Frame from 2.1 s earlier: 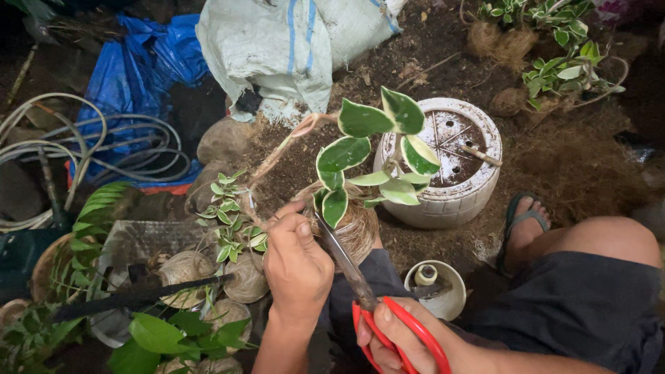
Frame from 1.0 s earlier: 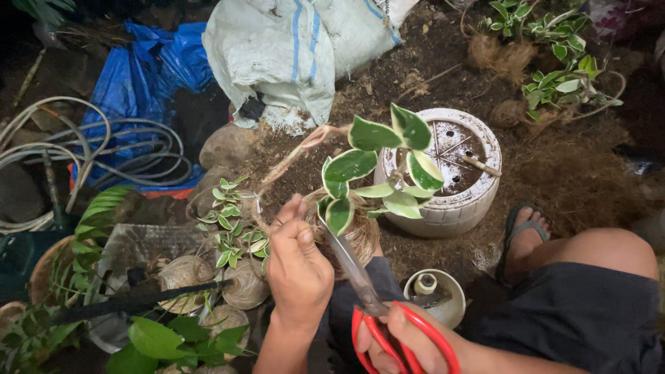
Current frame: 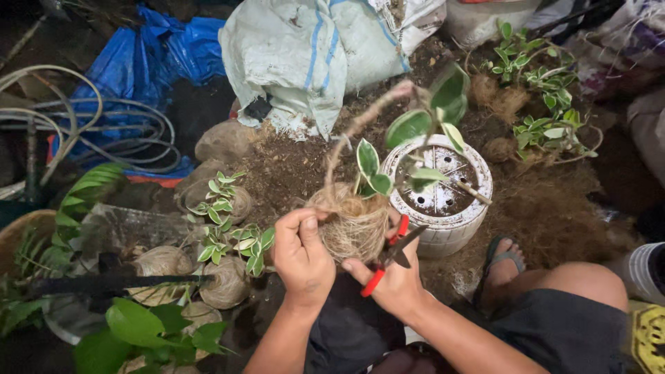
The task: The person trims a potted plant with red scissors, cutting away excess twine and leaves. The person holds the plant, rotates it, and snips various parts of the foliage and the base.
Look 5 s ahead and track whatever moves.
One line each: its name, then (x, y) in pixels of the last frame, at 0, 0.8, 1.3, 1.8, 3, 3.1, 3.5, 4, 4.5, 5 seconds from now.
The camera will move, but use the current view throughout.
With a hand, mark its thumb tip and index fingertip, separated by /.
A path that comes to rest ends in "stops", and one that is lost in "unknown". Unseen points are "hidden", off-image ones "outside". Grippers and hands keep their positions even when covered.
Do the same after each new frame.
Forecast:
variegated plant in twine-wrapped ball with hoop: (353, 213) (362, 207) (357, 217) (362, 221) (355, 208) (371, 204) (402, 206) (333, 199) (331, 211) (330, 209)
red-handled scissors: (391, 255) (401, 237) (399, 294) (390, 292) (425, 221) (436, 219) (462, 190) (448, 242) (426, 245) (434, 248)
left hand: (306, 216)/(307, 210) (344, 195)/(341, 192) (326, 209)/(326, 208) (328, 215)/(327, 213) (311, 186)/(344, 183) (317, 203)/(333, 182) (342, 228)/(385, 201) (318, 256)/(290, 199) (326, 268)/(278, 214) (325, 262)/(273, 202)
right hand: (349, 265)/(385, 215) (352, 255)/(389, 206) (384, 326)/(387, 295) (378, 317)/(386, 305) (391, 226)/(401, 193) (419, 205)/(406, 186) (439, 175)/(425, 174) (431, 263)/(449, 238) (417, 254)/(418, 266) (427, 258)/(434, 277)

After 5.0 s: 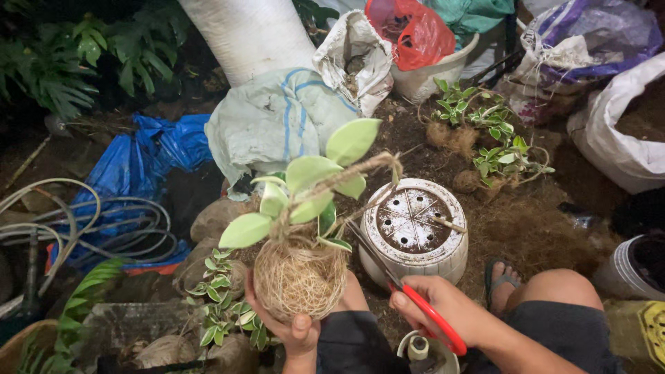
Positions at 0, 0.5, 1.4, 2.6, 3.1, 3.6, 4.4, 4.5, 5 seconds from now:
variegated plant in twine-wrapped ball with hoop: (300, 266) (296, 268) (314, 276) (328, 283) (315, 277) (322, 283) (315, 306) (317, 303) (322, 303)
red-handled scissors: (400, 287) (404, 286) (420, 290) (414, 297) (386, 310) (394, 323) (388, 323) (394, 318) (402, 313)
left hand: (299, 314)/(251, 269) (288, 316)/(246, 270) (265, 303)/(291, 271) (271, 298)/(308, 269) (271, 288)/(305, 260) (269, 289)/(309, 262) (267, 293)/(297, 268) (266, 291)/(297, 266) (282, 274)/(317, 255)
right hand: (395, 297)/(407, 315) (397, 299)/(402, 312) (406, 308)/(426, 284) (395, 317)/(413, 295) (376, 340)/(388, 291) (375, 344)/(384, 312) (375, 347)/(395, 321) (377, 345)/(396, 324) (390, 341)/(407, 314)

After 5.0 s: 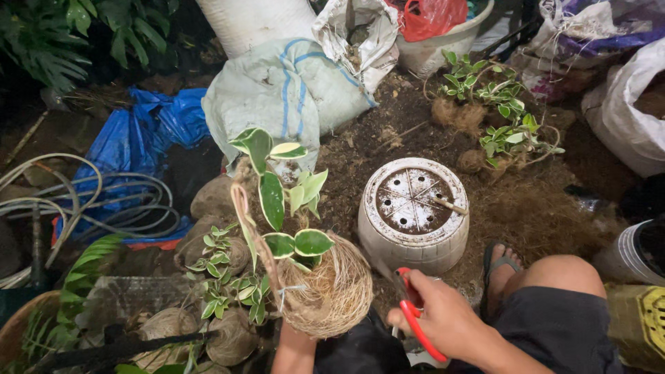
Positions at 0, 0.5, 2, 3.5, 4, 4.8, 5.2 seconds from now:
variegated plant in twine-wrapped ball with hoop: (322, 278) (322, 290) (317, 262) (325, 212) (340, 215) (339, 231) (341, 236)
red-handled scissors: (402, 291) (409, 288) (405, 284) (401, 250) (442, 236) (433, 216) (401, 220)
left hand: (281, 249)/(318, 231) (284, 253)/(320, 233) (303, 239)/(339, 219) (288, 250)/(308, 209) (309, 261)/(314, 217) (317, 273)/(306, 232) (344, 271)/(301, 247)
right hand: (389, 317)/(407, 292) (394, 310)/(416, 292) (394, 297)/(391, 282) (384, 259)/(397, 257) (410, 240)/(417, 228) (416, 216)/(418, 214) (373, 231)/(378, 221)

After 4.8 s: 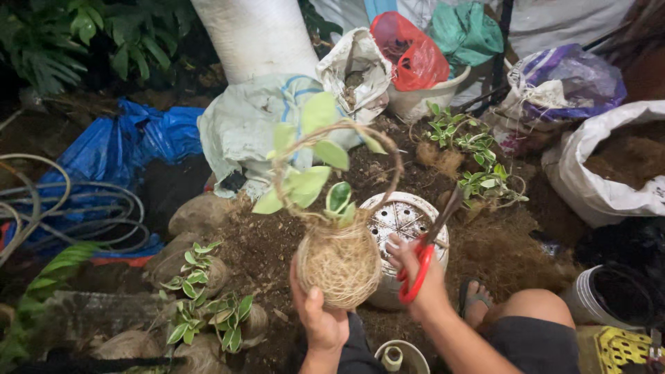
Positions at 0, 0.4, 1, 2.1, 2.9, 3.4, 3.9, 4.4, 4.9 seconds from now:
variegated plant in twine-wrapped ball with hoop: (338, 251) (337, 258) (320, 257) (316, 273) (319, 270) (324, 271) (324, 273) (323, 266) (322, 272)
red-handled scissors: (425, 245) (395, 246) (379, 257) (355, 297) (364, 322) (359, 325) (354, 319) (361, 339) (366, 333)
left hand: (316, 291)/(304, 250) (338, 293)/(295, 266) (331, 269)/(293, 234) (319, 246)/(308, 237) (309, 251)/(306, 246) (308, 250)/(305, 247) (308, 256)/(307, 252) (298, 245)/(294, 238) (311, 250)/(307, 249)
right hand: (409, 244)/(410, 242) (369, 255)/(372, 246) (365, 272)/(365, 257) (336, 308)/(349, 277) (380, 343)/(354, 347) (384, 323)/(357, 365) (376, 317)/(348, 361) (364, 355)/(357, 364) (374, 351)/(360, 360)

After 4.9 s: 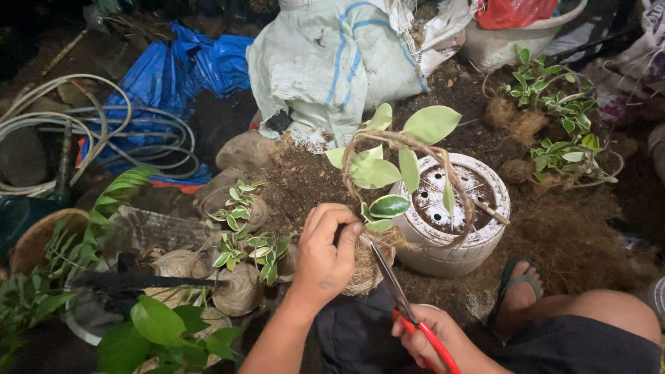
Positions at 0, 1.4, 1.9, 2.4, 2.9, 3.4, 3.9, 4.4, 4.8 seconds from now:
red-handled scissors: (407, 313) (403, 301) (402, 295) (401, 293) (420, 297) (415, 297) (414, 301) (412, 310) (425, 294)
left hand: (357, 224)/(353, 222) (354, 231)/(352, 226) (348, 228)/(347, 224) (343, 230)/(346, 222) (351, 227)/(349, 215) (356, 229)/(352, 225) (351, 235)/(352, 219) (346, 238)/(335, 202) (353, 229)/(344, 210)
right hand: (415, 335)/(398, 336) (421, 308)/(398, 336) (430, 290)/(402, 334) (427, 295)/(403, 333) (445, 301)/(415, 332) (437, 305)/(406, 328) (449, 304)/(418, 338) (447, 321)/(417, 342) (394, 297)/(416, 273)

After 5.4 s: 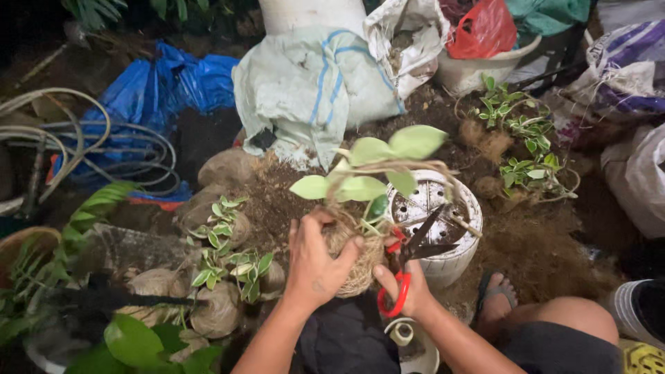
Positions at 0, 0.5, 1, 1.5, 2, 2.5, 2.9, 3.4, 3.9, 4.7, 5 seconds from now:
variegated plant in twine-wrapped ball with hoop: (353, 245) (342, 242) (351, 251) (354, 245) (349, 236) (349, 232) (350, 231) (353, 233) (361, 255) (368, 251) (373, 251)
red-handled scissors: (403, 257) (412, 281) (453, 221) (443, 211) (416, 239) (407, 230) (403, 230) (416, 249) (433, 281) (433, 271) (434, 263)
left hand: (355, 241)/(327, 219) (343, 233)/(319, 215) (357, 240)/(339, 220) (364, 236)/(339, 207) (353, 212)/(337, 204) (350, 208)/(327, 205) (352, 207)/(335, 198) (360, 212)/(337, 204) (383, 249)/(355, 224) (396, 250)/(375, 227) (399, 247)/(372, 219)
right hand: (377, 270)/(383, 242) (404, 297)/(397, 284) (408, 236)/(425, 230) (397, 220)/(417, 213) (402, 256)/(427, 237) (394, 246)/(419, 227) (391, 245)/(415, 229) (406, 266)/(409, 263) (428, 295)/(425, 302) (421, 285)/(428, 285) (423, 280)/(436, 283)

